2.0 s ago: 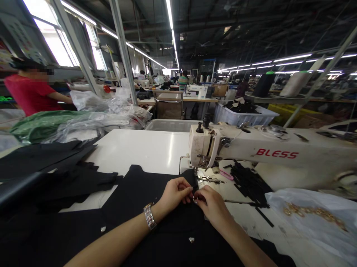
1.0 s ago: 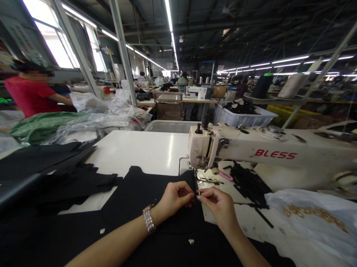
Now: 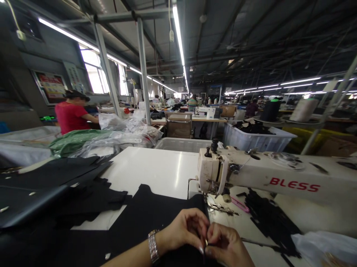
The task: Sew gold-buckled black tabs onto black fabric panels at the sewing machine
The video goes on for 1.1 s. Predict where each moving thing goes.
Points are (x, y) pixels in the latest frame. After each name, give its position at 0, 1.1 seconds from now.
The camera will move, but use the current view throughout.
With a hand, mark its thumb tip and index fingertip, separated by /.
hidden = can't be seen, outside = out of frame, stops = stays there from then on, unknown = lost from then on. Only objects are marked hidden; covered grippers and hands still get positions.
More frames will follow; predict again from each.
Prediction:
black fabric tab: (204, 243) (207, 229)
small gold buckle: (206, 242) (203, 228)
left hand: (203, 251)/(206, 234) (204, 230)/(196, 226)
right hand: (205, 251)/(214, 250) (206, 233)/(205, 235)

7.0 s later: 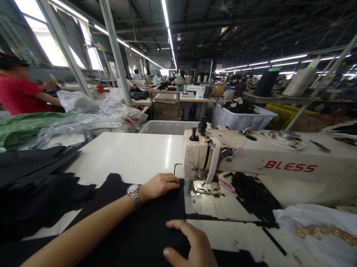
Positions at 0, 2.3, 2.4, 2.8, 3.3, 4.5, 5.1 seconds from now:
black fabric panel: (139, 234) outside outside outside outside outside outside
black fabric tab: hidden hidden hidden hidden (236, 184) (207, 216) (204, 209)
small gold buckle: hidden hidden hidden hidden hidden (300, 232) (260, 228)

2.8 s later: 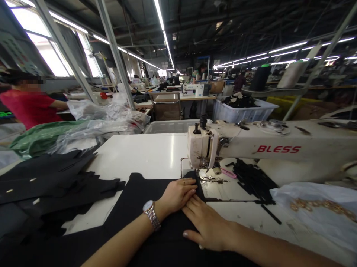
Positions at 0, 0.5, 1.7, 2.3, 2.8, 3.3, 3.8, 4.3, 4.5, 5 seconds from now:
black fabric panel: (159, 241) (168, 242) (167, 234) stops
black fabric tab: hidden (237, 171) (212, 197) (209, 191) (205, 190) (207, 191) (207, 192) stops
small gold buckle: hidden hidden (294, 206) (257, 202) (209, 190) (210, 190) (210, 192) (208, 195) (208, 193) (210, 192)
left hand: (194, 191)/(198, 188) (201, 196)/(200, 197) (211, 196)/(209, 196) (209, 191)/(206, 189) (203, 190)/(199, 189) (205, 191)/(200, 189) (206, 192)/(202, 191) (209, 194)/(204, 194) (210, 193)/(203, 192) (209, 194)/(209, 193)
right hand: (184, 237)/(177, 210) (238, 178)/(239, 178) (299, 208)/(296, 208) (259, 202)/(257, 203) (213, 190)/(210, 195) (212, 193)/(212, 195) (211, 195)/(209, 191) (209, 198)/(206, 194) (209, 196)/(208, 194) (210, 194)/(210, 195)

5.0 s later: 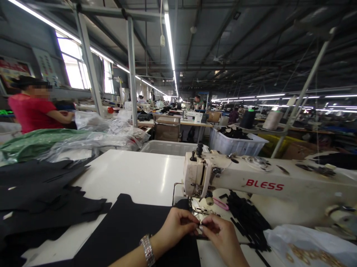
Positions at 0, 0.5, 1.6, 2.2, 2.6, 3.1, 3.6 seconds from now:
black fabric tab: (200, 225) (200, 227) (198, 239) (198, 224) (198, 223) (197, 222) (197, 225)
small gold buckle: (201, 224) (201, 227) (197, 242) (197, 226) (197, 224) (198, 223) (198, 227)
left hand: (200, 227)/(200, 226) (199, 223)/(201, 227) (198, 244)/(195, 237) (199, 227)/(191, 223) (199, 225)/(191, 222) (197, 226)/(192, 217) (198, 229)/(193, 218)
right hand: (201, 227)/(201, 229) (200, 228)/(204, 232) (193, 243)/(203, 241) (201, 224)/(199, 228) (200, 225)/(200, 229) (199, 227)/(197, 225) (200, 225)/(200, 232)

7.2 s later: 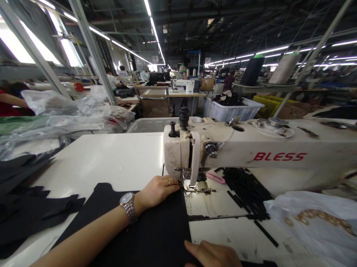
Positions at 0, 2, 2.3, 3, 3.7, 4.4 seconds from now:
black fabric panel: (139, 241) outside hidden (124, 134) hidden hidden
black fabric panel: (17, 171) (17, 171) (17, 171) hidden hidden outside
left hand: (176, 188)/(180, 189) (148, 202)/(157, 197) (70, 184)/(82, 174) outside outside (162, 234)/(173, 205)

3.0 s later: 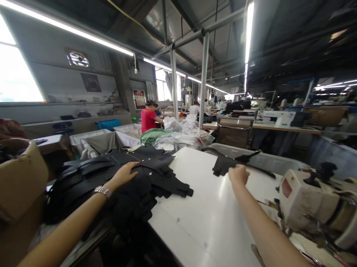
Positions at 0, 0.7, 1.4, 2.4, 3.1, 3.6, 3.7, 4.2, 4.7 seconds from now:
black fabric panel: (114, 177) (134, 174) (220, 253) outside outside stops
left hand: (138, 172)/(141, 163) (175, 189)/(174, 193) outside/(284, 253) outside outside outside outside outside outside
right hand: (233, 162)/(236, 162) (232, 213)/(225, 209) outside outside unknown

